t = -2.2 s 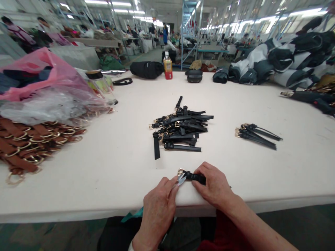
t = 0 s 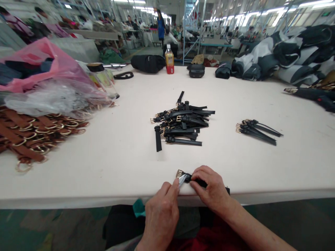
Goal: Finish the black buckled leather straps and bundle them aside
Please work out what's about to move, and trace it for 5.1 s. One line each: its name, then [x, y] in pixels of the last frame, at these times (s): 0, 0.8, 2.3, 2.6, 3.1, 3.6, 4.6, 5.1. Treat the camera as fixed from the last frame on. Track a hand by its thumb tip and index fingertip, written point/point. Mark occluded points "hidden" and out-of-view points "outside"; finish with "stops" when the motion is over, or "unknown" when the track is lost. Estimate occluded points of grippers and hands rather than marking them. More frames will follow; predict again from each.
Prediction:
small metal thread snips: [181, 181] [178, 180] [186, 184] [179, 185] [182, 187] [186, 186] [124, 160] [127, 161]
black buckled leather strap: [202, 183] [201, 181] [201, 182] [200, 182] [202, 180] [202, 181] [243, 133] [231, 132]
left hand: [176, 193]/[181, 178] [176, 186]/[178, 177] [181, 193]/[186, 182] [176, 196]/[179, 185] [178, 197]/[182, 185] [177, 196]/[186, 183] [124, 165]/[124, 159] unknown
right hand: [194, 182]/[192, 183] [198, 184]/[196, 179] [197, 186]/[194, 176] [190, 185]/[188, 180] [192, 178]/[192, 183] [191, 178]/[192, 183] [241, 137]/[244, 130] unknown

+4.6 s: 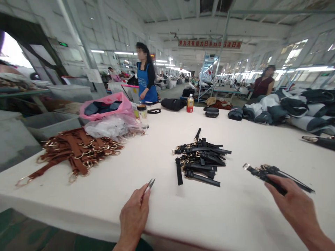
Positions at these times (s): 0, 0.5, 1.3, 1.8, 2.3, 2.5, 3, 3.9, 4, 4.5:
small metal thread snips: [149, 186] [153, 187] [158, 189] [190, 208] [195, 204] [195, 204] [192, 204] [199, 211] stops
black buckled leather strap: [266, 178] [252, 174] stops
black buckled leather strap: [179, 172] [179, 172] [214, 213] [211, 210] [212, 211] [212, 210] [212, 210] [225, 215] [225, 215] [220, 211]

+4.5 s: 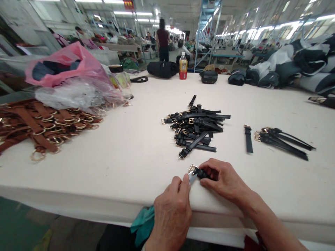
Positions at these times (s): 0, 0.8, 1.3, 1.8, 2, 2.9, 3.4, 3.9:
small metal thread snips: [192, 179] [185, 168] [185, 174] [189, 180] [190, 181] [190, 178] stops
black buckled leather strap: [212, 176] [211, 176] [211, 175] [210, 178] [210, 179] [215, 185] stops
left hand: [185, 189]/[189, 176] [186, 179]/[187, 170] [182, 182]/[185, 174] [183, 188]/[189, 176] [183, 190]/[188, 176] [185, 184]/[190, 177] stops
right hand: [204, 179]/[198, 172] [199, 179]/[194, 173] [195, 171]/[196, 178] [194, 168]/[197, 174] [194, 168]/[198, 175] [223, 209]/[225, 212] [202, 181]/[202, 178] [202, 182]/[205, 180]

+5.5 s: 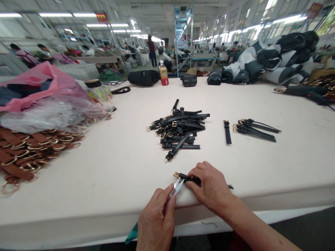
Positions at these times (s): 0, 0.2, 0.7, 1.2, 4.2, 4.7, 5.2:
small metal thread snips: [177, 186] [177, 187] [177, 190] hidden [154, 165] [161, 168] [169, 171]
black buckled leather strap: [200, 181] [201, 183] [201, 184] [201, 185] [256, 132] hidden hidden
black buckled leather strap: [178, 146] [178, 146] [178, 146] [178, 146] [178, 146] [180, 149] [190, 171]
right hand: [189, 181]/[189, 182] [189, 181]/[186, 183] [191, 178]/[190, 183] [190, 177]/[190, 181] [242, 129]/[235, 125] [179, 154]/[175, 153] [186, 176]/[183, 173]

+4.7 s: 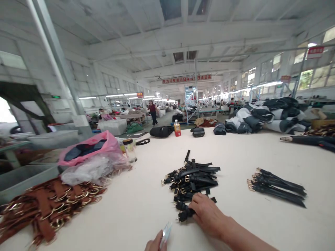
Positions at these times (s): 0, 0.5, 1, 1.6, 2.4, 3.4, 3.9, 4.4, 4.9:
small metal thread snips: [178, 236] [187, 242] [193, 245] [196, 250] outside outside outside [196, 248] outside
black buckled leather strap: [197, 208] [210, 245] [219, 249] [222, 248] [219, 246] [219, 245] [218, 245] [222, 249] [220, 247]
right hand: [197, 215]/[192, 214] outside/[203, 248] [211, 250]/[209, 249] [212, 248]/[209, 250] [212, 247]/[212, 250] [211, 246]/outside [210, 245]/outside [210, 240]/[212, 247] [209, 235]/[212, 244]

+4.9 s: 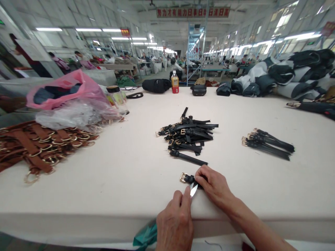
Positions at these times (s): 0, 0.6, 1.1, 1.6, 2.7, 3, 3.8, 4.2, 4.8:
small metal thread snips: [193, 190] [194, 187] [195, 188] [196, 187] [185, 181] stops
black buckled leather strap: [205, 184] [206, 185] [206, 186] [208, 185] [212, 192] [213, 192] [213, 190] [213, 188] [213, 186]
left hand: [180, 205]/[188, 187] [186, 201]/[192, 184] [186, 202]/[193, 186] [187, 199]/[194, 184] [181, 189]/[185, 182] stops
right hand: [197, 176]/[198, 181] [196, 177]/[197, 182] [197, 177]/[199, 184] [198, 177]/[199, 183] [209, 202]/[203, 195] [197, 186]/[200, 187] [203, 183]/[204, 189] [199, 190]/[193, 187] [203, 182]/[203, 188]

